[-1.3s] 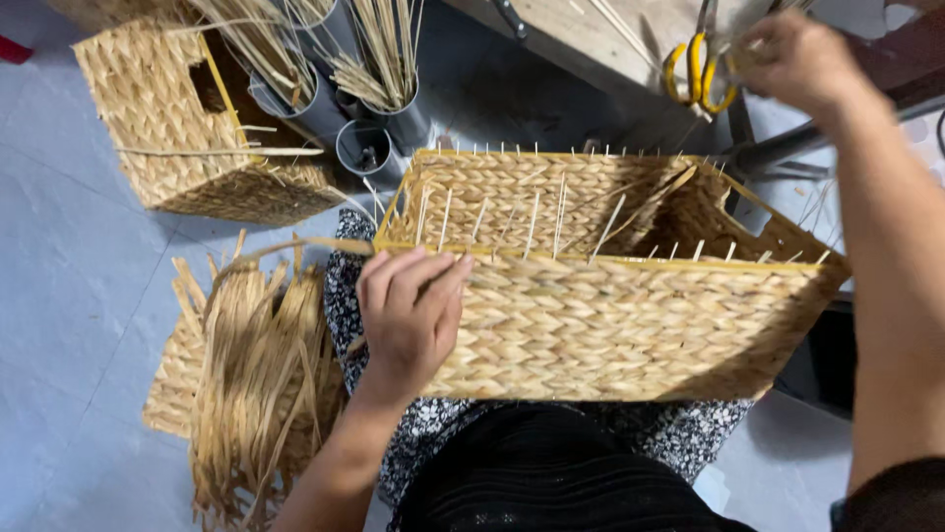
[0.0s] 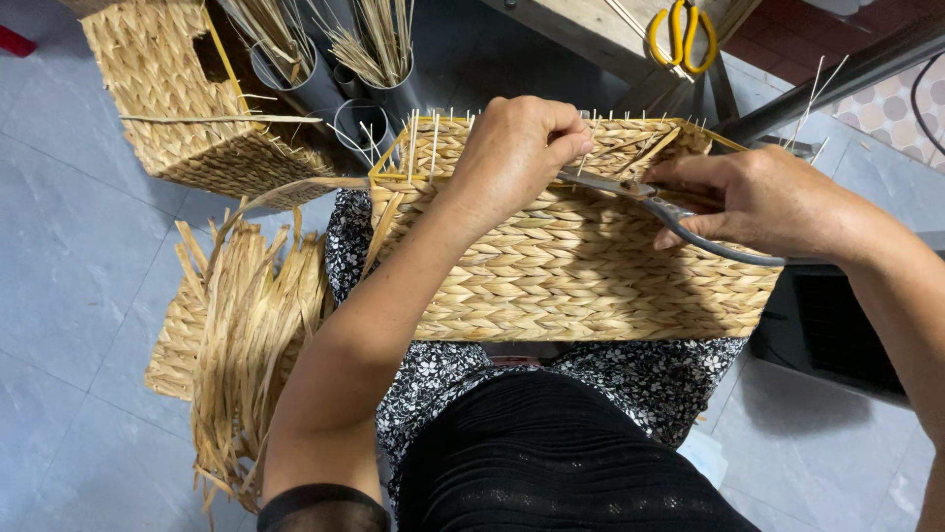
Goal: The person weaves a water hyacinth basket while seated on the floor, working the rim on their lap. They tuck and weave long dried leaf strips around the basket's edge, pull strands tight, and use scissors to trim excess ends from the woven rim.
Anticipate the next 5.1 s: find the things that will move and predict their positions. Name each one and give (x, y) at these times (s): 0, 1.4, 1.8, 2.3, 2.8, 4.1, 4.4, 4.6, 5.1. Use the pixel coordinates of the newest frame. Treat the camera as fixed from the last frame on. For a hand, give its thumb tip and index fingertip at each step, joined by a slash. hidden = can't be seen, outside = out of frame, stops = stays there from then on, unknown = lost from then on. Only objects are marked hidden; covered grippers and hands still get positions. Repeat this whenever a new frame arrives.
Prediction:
woven basket with yellow wire rim: (576, 251) (576, 251) (576, 251) (576, 251) (576, 251) (562, 230) (559, 219) (560, 219) (566, 234)
gray metal scissors: (650, 199) (635, 197) (584, 190) (620, 183) (533, 187) (648, 24) hidden hidden hidden
left hand: (592, 139)/(581, 142) (492, 122)/(458, 80) (529, 142)/(512, 139) (416, 70)/(388, 48) (477, 148)/(455, 146) (395, 178)/(397, 163) (396, 173)/(402, 161) (397, 174)/(404, 158) (397, 194)/(403, 178)
right hand: (655, 248)/(647, 177) (636, 267)/(652, 175) (576, 247)/(589, 174) (604, 249)/(622, 163) (524, 246)/(538, 167) (630, 41)/outside unknown

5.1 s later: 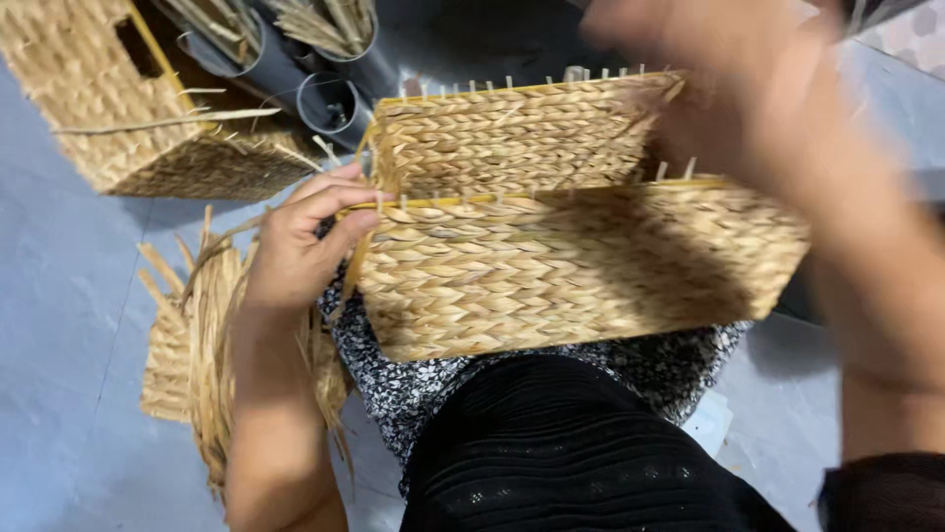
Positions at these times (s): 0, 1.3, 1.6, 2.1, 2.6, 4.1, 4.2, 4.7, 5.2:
woven basket with yellow wire rim: (569, 229) (592, 235) (593, 228) (596, 224) (594, 223) (585, 241) (592, 235) (593, 243) (576, 237)
left hand: (376, 216)/(381, 196) (402, 238)/(393, 191) (420, 226)/(395, 209) (421, 221)/(398, 212) (413, 220)/(398, 208) (401, 205)/(401, 195) (398, 197)/(404, 193) (372, 263)/(339, 259) (329, 232)/(324, 214)
right hand: (638, 114)/(656, 32) (543, 289)/(545, 244) (523, 285)/(527, 231) (544, 255)/(545, 239) (540, 275)/(558, 214) (582, 216)/(583, 186) (577, 210)/(577, 180) (475, 233)/(462, 208) (368, 218)/(335, 189)

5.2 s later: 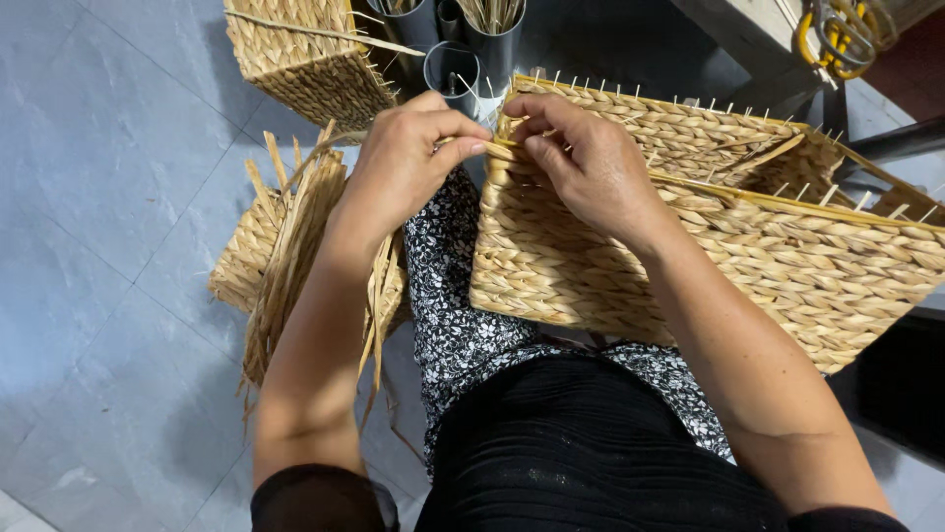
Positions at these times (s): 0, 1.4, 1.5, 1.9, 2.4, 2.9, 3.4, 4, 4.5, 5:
woven basket with yellow wire rim: (694, 222) (681, 381) (675, 364) (672, 351) (686, 358) (675, 343) (679, 351) (673, 333) (702, 362) (679, 342)
long dried leaf strip: hidden (710, 396) (723, 395) (724, 426) (731, 439) (764, 432) (671, 407) (782, 442) (788, 412) (659, 358)
short dried leaf strip: hidden (672, 347) (665, 338) (647, 382) (743, 433) (595, 469) (616, 500) hidden hidden hidden
left hand: (479, 149)/(478, 133) (443, 327)/(436, 218) (467, 364)/(443, 260) (489, 363)/(470, 319) (714, 451)/(726, 423) (805, 459)/(856, 421) (801, 494)/(844, 492) (777, 517)/(829, 456) (759, 443)/(789, 433) outside/(877, 515)
right hand: (529, 141)/(511, 106) outside outside (846, 419)/(862, 419) (827, 434)/(862, 447) (851, 441)/(866, 453) (842, 426)/(858, 433) (862, 423)/(876, 432) (822, 462)/(853, 449) (859, 426)/(882, 442)

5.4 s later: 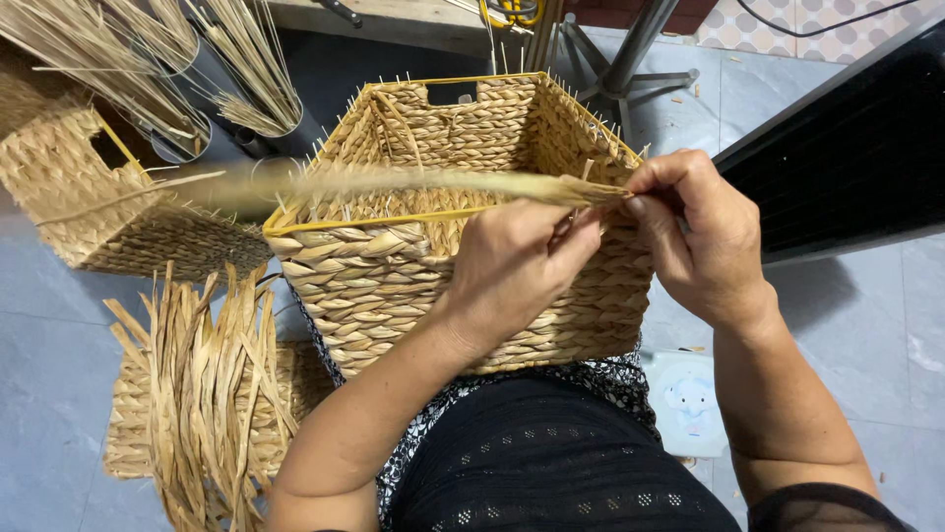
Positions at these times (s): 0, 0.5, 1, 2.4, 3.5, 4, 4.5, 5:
woven basket with yellow wire rim: (465, 219) (461, 221) (461, 219) (461, 226) (468, 225) (470, 222) (467, 218) (486, 225)
long dried leaf strip: (443, 182) (428, 266) (397, 273) (451, 216) (331, 269) (399, 153) (384, 332) (508, 375)
short dried leaf strip: hidden (569, 258) (568, 264) hidden hidden hidden (545, 284) hidden
left hand: (596, 221)/(604, 196) (549, 251)/(530, 203) (566, 292)/(536, 244) (578, 262)/(591, 237) (525, 244)/(520, 224) (541, 248)/(535, 251) (553, 245)/(548, 212) (579, 245)/(576, 219)
right hand: (639, 191)/(645, 183) (619, 210)/(609, 196) (634, 197)/(647, 179) (600, 207)/(603, 197) (568, 227)/(563, 199) (578, 211)/(584, 201) (591, 249)/(590, 213) (594, 202)/(568, 207)

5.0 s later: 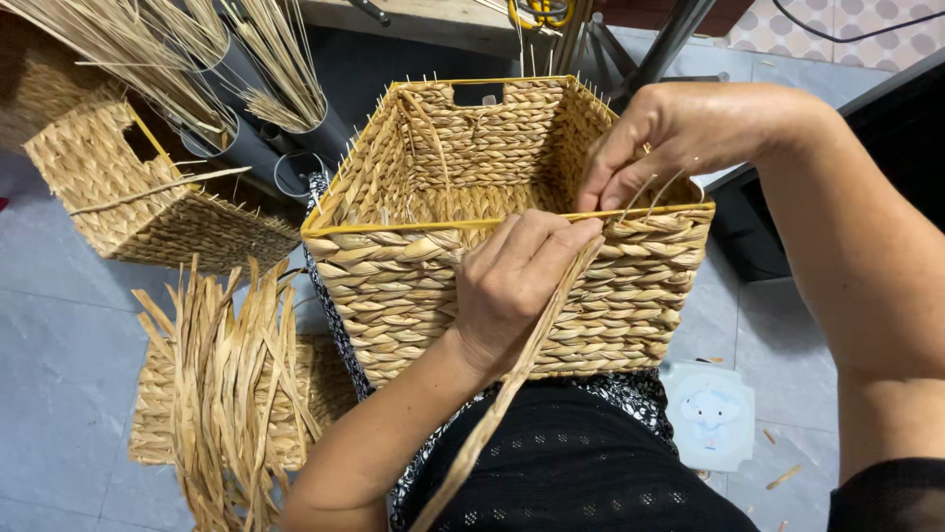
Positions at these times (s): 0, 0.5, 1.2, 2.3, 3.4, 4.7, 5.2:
woven basket with yellow wire rim: (502, 225) (501, 224) (496, 226) (476, 227) (493, 230) stops
long dried leaf strip: (520, 369) (603, 355) (650, 164) (385, 249) (669, 321) (576, 277) (574, 277)
left hand: (592, 246)/(590, 222) (591, 251)/(595, 223) (563, 248)/(550, 219) (208, 287)/(236, 310) (578, 223)/(568, 212) (566, 227)/(563, 213) (567, 230)/(569, 215)
right hand: (608, 205)/(583, 209) (592, 208)/(564, 212) (616, 103)/(615, 102) (578, 222)/(574, 203) (806, 324)/(782, 348) (622, 301)/(577, 235) (630, 300)/(581, 236)

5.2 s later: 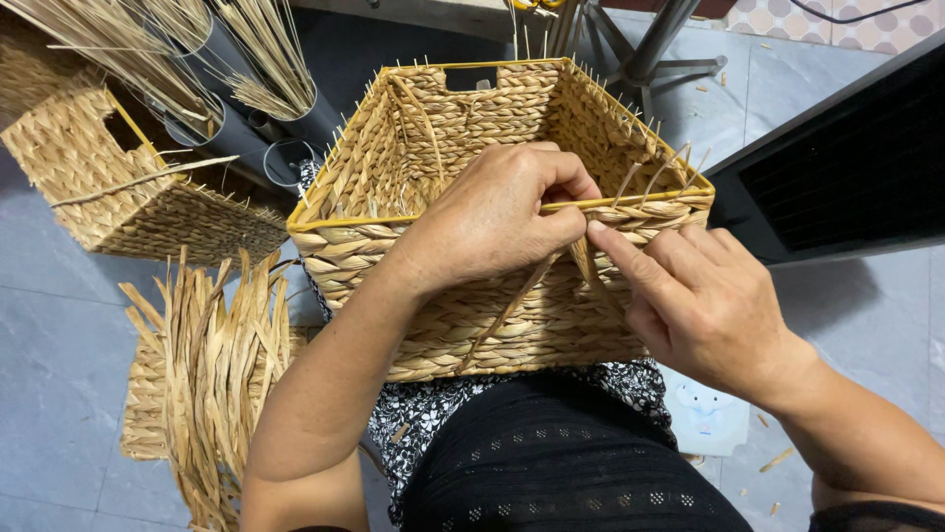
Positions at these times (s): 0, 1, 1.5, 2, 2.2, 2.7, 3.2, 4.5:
long dried leaf strip: (588, 266) (602, 304) (691, 289) (662, 288) (563, 131) (577, 160) (613, 151) (584, 199)
short dried leaf strip: (506, 310) (506, 310) (506, 310) (506, 310) (506, 310) (506, 310) (506, 310) (548, 246)
left hand: (580, 216)/(581, 200) (577, 217)/(581, 203) (582, 224)/(581, 211) (582, 220)/(587, 207) (578, 220)/(590, 207) (569, 221)/(589, 215) (567, 213)/(589, 202) (530, 277)/(550, 250)
right hand: (646, 289)/(596, 223) (620, 244)/(619, 222) (649, 86)/(637, 71) (579, 190)/(586, 200) (584, 59)/(573, 56) (589, 225)/(564, 220) (641, 129)/(635, 112) (575, 175)/(548, 171)

